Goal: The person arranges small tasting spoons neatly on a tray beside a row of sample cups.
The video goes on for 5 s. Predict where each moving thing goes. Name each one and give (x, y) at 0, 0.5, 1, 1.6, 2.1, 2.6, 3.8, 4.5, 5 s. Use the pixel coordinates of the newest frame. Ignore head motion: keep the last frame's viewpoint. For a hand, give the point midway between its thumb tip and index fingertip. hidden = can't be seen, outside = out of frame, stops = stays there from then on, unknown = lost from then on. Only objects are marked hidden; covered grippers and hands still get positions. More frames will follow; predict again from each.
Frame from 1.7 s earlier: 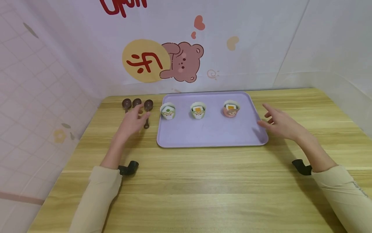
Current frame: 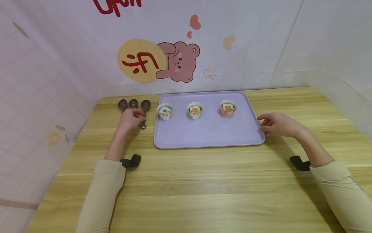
brown tasting spoon: (145, 113) (146, 113) (145, 112) (146, 106) (150, 102) (155, 101) (169, 102) (176, 106) (179, 109)
left hand: (143, 116) (144, 118) (144, 117) (146, 112) (150, 108) (154, 108) (170, 109) (176, 112) (179, 114)

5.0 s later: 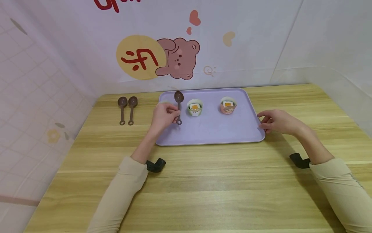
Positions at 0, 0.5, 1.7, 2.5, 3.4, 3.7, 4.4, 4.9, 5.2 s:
left hand: (179, 112) (180, 113) (180, 115) (179, 115) (175, 112) (174, 109) (163, 100) (151, 96) (145, 95)

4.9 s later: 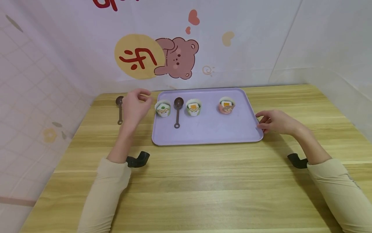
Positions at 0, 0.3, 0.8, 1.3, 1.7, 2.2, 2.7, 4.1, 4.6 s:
brown tasting spoon: (130, 110) (130, 110) (130, 110) (130, 110) (130, 110) (130, 110) (130, 110) (135, 108) (137, 103)
left hand: (150, 96) (143, 94) (135, 94) (127, 96) (126, 102) (125, 107) (128, 110) (135, 113) (137, 109)

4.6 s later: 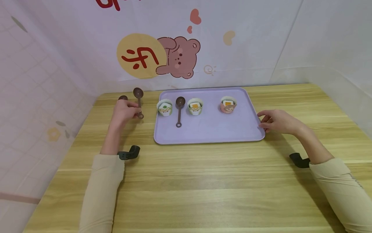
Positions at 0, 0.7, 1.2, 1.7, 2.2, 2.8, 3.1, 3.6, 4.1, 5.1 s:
brown tasting spoon: (139, 102) (150, 95) (159, 95) (167, 96) (176, 98) (187, 98) (191, 99) (196, 99) (201, 98) (205, 101)
left hand: (139, 108) (149, 103) (158, 103) (166, 106) (176, 108) (186, 109) (190, 109) (196, 109) (201, 108) (206, 110)

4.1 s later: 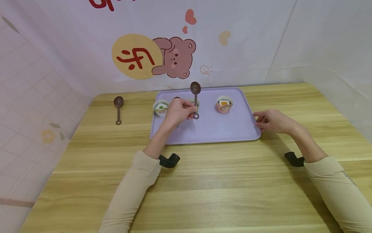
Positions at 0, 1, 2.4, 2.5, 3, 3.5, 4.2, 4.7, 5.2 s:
brown tasting spoon: (196, 98) (201, 101) (207, 109) stops
left hand: (197, 108) (202, 110) (209, 117) (208, 117) (209, 118) (207, 118) (207, 118) (207, 117) (206, 114)

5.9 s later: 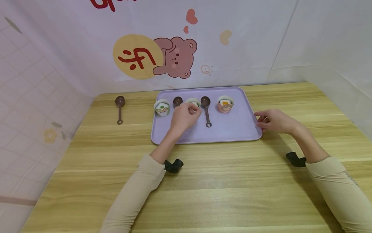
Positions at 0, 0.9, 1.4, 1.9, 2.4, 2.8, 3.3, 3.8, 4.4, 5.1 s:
left hand: (200, 111) (188, 111) (180, 110) (171, 109) (159, 108) (148, 107) (133, 104) (120, 105) (117, 108) (118, 112)

